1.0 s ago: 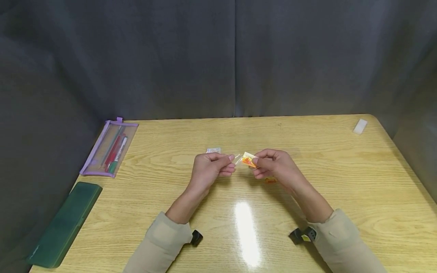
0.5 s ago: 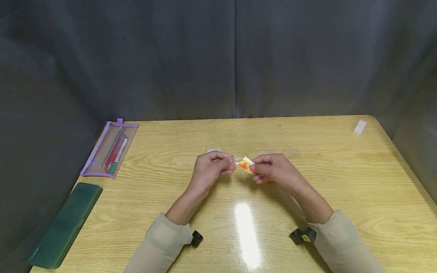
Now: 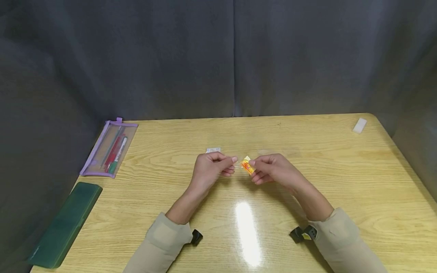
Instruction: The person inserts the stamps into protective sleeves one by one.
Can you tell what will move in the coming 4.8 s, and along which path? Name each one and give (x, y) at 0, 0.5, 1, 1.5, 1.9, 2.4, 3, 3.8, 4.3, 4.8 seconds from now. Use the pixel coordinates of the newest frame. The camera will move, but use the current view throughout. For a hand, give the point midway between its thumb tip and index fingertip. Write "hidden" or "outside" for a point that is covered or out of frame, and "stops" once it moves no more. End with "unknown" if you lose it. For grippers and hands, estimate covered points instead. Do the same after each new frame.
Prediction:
right hand: (248, 165) (249, 165) (250, 160) (253, 157) (250, 160) (248, 162) (250, 161) (248, 159) stops

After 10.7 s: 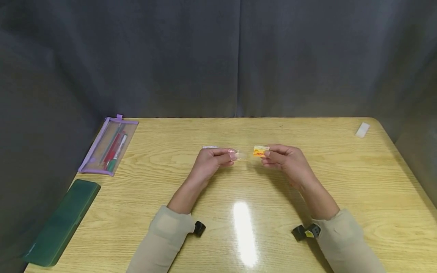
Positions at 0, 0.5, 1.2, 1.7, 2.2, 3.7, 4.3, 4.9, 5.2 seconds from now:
yellow-orange stamp: (261, 152) (259, 154) (259, 154) (258, 154) (258, 153) (252, 160) stops
clear plastic sleeve: (240, 155) (242, 157) (242, 154) (243, 152) (242, 156) (246, 161) (248, 163) (249, 159) (249, 159)
left hand: (235, 153) (236, 153) (236, 151) (238, 152) (239, 153) (243, 156) stops
right hand: (261, 151) (259, 151) (259, 151) (259, 151) (259, 151) (255, 157) stops

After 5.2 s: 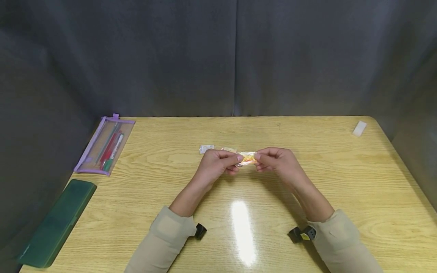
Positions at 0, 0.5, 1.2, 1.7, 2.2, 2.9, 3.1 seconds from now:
yellow-orange stamp: (248, 158) (248, 159) (248, 159) (248, 163) (248, 161) (249, 153) (253, 146)
clear plastic sleeve: (247, 159) (246, 160) (246, 160) (248, 163) (248, 161) (249, 153) (253, 146)
left hand: (242, 157) (242, 158) (243, 158) (244, 162) (242, 159) (241, 153) (244, 146)
right hand: (253, 155) (253, 157) (252, 156) (251, 158) (254, 157) (257, 152) (261, 147)

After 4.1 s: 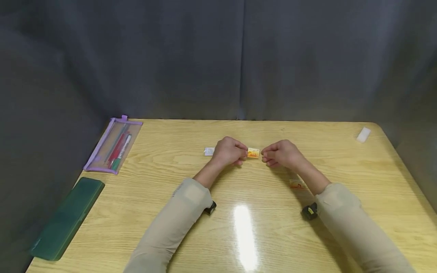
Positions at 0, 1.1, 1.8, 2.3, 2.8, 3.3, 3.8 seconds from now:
yellow-orange stamp: (296, 184) (296, 184) (296, 184) (296, 184) (296, 184) (296, 184) (296, 172)
clear plastic sleeve: hidden hidden (294, 158) (294, 158) (294, 158) (294, 158) (285, 150)
left hand: (247, 152) (249, 142) (277, 152) (287, 156) (288, 156) (289, 157) (280, 152)
right hand: (261, 153) (277, 148) (297, 176) (297, 181) (295, 181) (297, 181) (296, 172)

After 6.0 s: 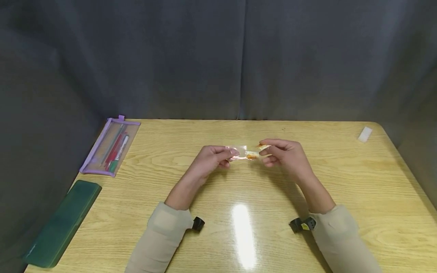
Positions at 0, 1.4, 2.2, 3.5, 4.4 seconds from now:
yellow-orange stamp: (265, 150) (261, 149) (260, 147) (253, 150) (252, 155)
clear plastic sleeve: (237, 152) (243, 153) (244, 152) (244, 150) (246, 155)
right hand: (262, 144) (259, 146) (261, 145) (257, 150) (255, 153)

